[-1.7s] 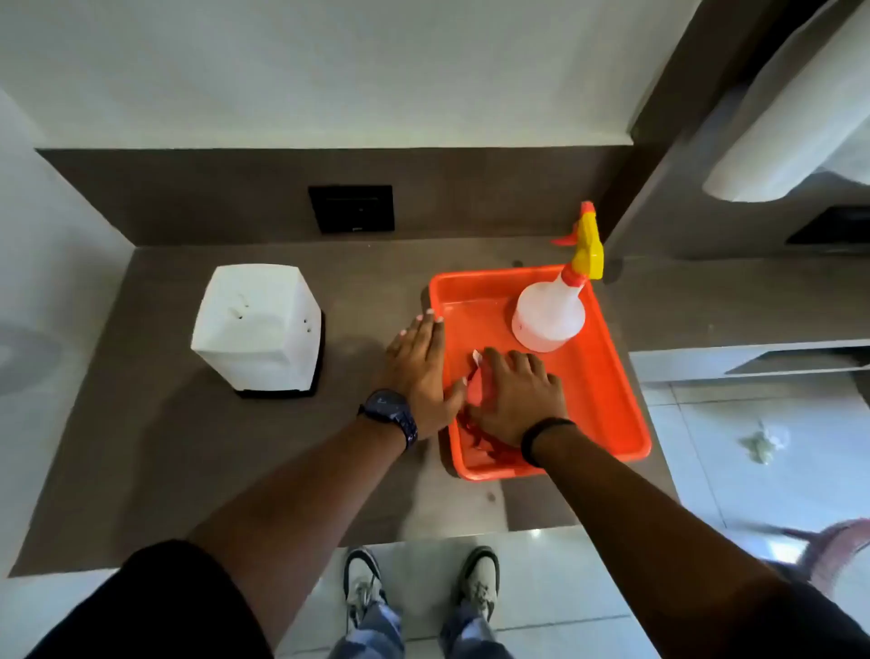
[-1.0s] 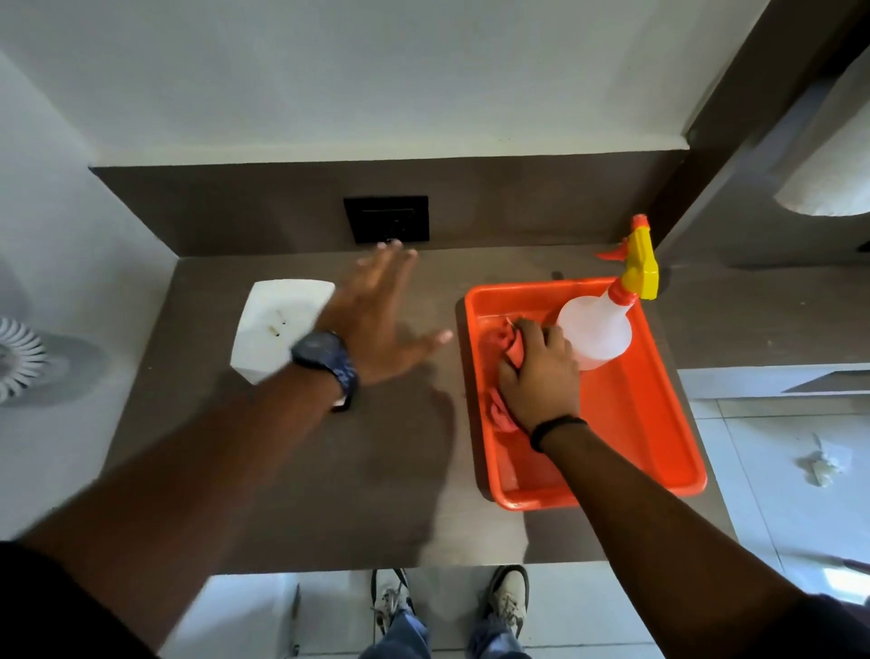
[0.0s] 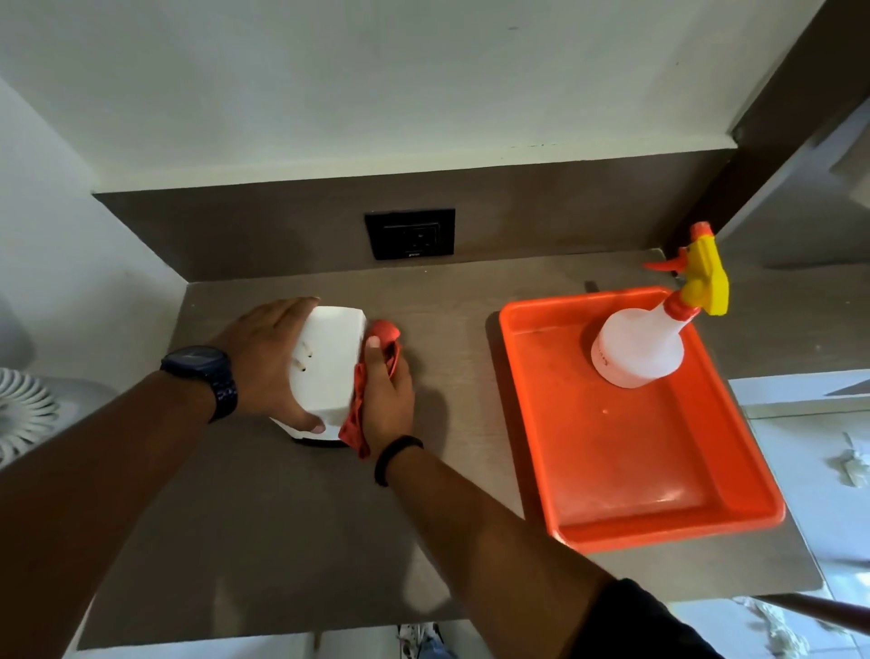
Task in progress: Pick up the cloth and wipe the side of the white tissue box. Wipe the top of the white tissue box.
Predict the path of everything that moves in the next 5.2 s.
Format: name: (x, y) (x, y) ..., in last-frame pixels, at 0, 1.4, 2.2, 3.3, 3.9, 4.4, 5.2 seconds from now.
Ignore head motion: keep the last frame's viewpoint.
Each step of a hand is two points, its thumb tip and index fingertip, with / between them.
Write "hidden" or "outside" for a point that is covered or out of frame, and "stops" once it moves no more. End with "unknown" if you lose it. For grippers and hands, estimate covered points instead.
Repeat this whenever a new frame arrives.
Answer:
red cloth: (368, 385) (356, 403) (355, 372) (354, 397) (362, 377) (359, 389) (300, 331)
white tissue box: (324, 372) (317, 371) (316, 371) (316, 371) (315, 371) (313, 372) (307, 393)
left hand: (323, 431)/(314, 302) (325, 426)/(309, 300) (326, 422)/(309, 301) (324, 424)/(307, 304) (325, 424)/(304, 300) (328, 421)/(304, 299) (319, 368)/(302, 337)
right hand: (362, 338)/(358, 334) (370, 341)/(361, 344) (352, 315)/(352, 308) (385, 332)/(355, 353) (398, 329)/(367, 340) (369, 331)/(352, 338) (267, 371)/(284, 332)

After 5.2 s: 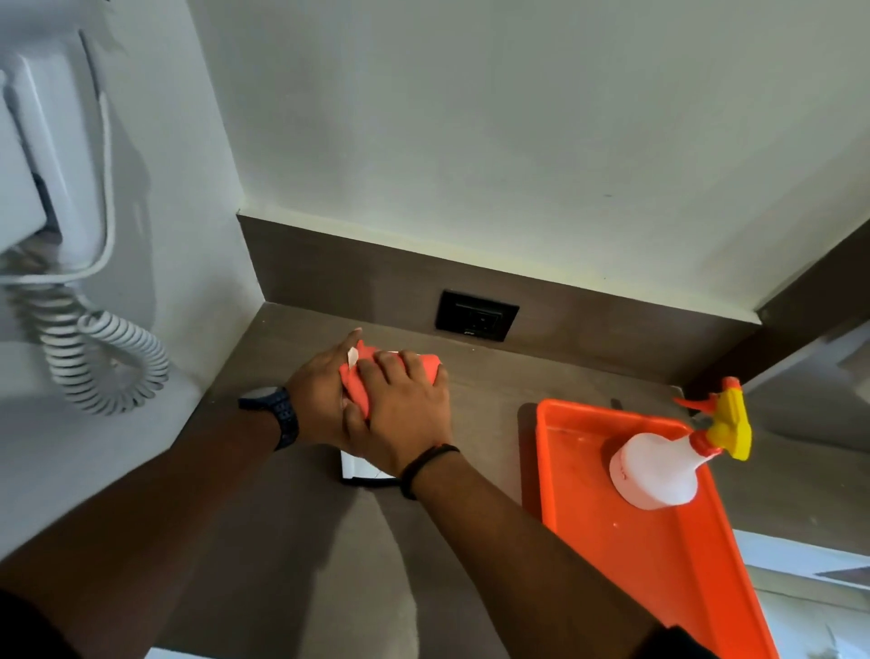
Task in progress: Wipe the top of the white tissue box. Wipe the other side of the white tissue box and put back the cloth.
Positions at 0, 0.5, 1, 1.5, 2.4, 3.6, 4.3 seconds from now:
red cloth: (381, 372) (387, 365) (387, 369) (389, 373) (513, 405) (415, 427) (414, 424)
white tissue box: (370, 428) (379, 422) (382, 426) (385, 426) (414, 415) (397, 408) (397, 402)
left hand: (390, 408)/(372, 378) (387, 456)/(373, 347) (392, 457)/(370, 355) (396, 455)/(373, 354) (413, 436)/(423, 344) (395, 453)/(417, 341) (397, 447)/(415, 339)
right hand: (347, 399)/(364, 369) (373, 385)/(380, 353) (380, 385)/(382, 358) (391, 388)/(389, 367) (521, 373)/(512, 379) (435, 389)/(439, 376) (432, 395)/(435, 379)

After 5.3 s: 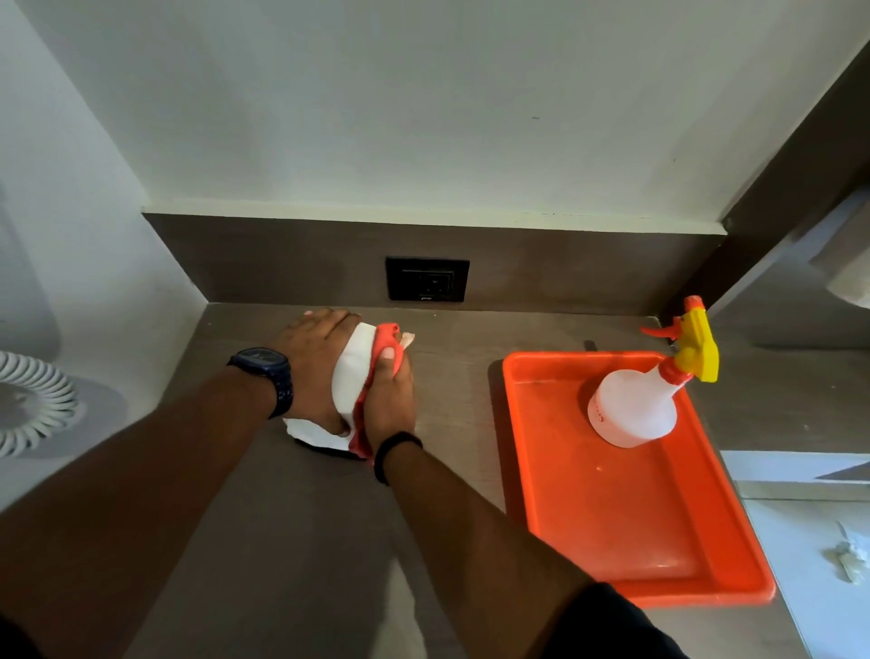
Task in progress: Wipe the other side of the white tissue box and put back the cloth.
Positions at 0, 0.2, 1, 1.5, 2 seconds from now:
red cloth: (374, 385) (361, 417) (372, 384) (394, 391) (553, 450)
left hand: (350, 433)/(357, 321) (354, 427)/(357, 314) (356, 431)/(359, 317) (353, 433)/(358, 326) (555, 503)/(528, 362)
right hand: (385, 344)/(381, 336) (383, 366)/(381, 356) (387, 338)/(383, 335) (399, 329)/(383, 349) (559, 445)/(554, 425)

